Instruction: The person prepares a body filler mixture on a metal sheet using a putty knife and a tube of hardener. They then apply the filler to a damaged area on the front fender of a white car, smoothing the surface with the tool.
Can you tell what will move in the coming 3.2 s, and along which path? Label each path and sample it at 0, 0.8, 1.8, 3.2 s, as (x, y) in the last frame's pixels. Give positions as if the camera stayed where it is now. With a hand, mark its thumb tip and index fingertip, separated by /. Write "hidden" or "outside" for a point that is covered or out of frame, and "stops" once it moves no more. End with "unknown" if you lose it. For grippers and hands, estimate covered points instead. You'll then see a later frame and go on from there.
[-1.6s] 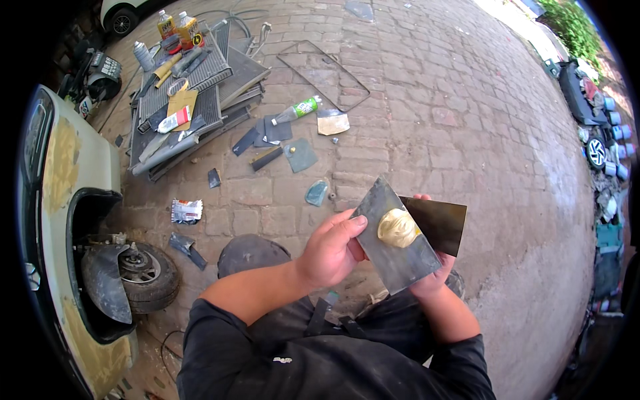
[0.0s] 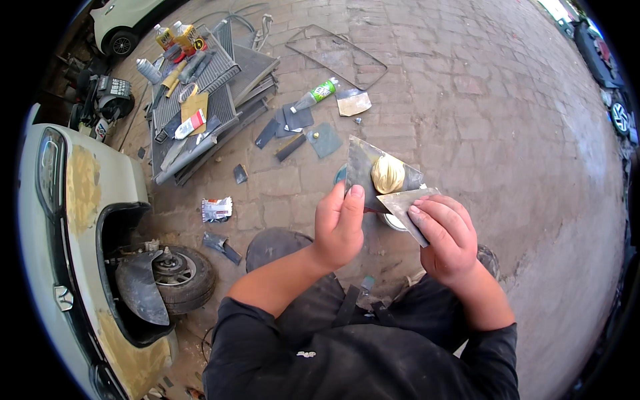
metal mixing sheet with filler: (378, 176) (375, 176) (375, 184) (384, 211)
metal putty spreader blade: (408, 210) (404, 205) (413, 200) (414, 256)
left hand: (354, 191)/(369, 190) (354, 193)/(367, 196) (357, 202)/(359, 211) (351, 213)/(378, 199)
right hand: (423, 228)/(416, 208) (419, 228)/(412, 201) (423, 222)/(419, 198) (419, 276)/(410, 275)

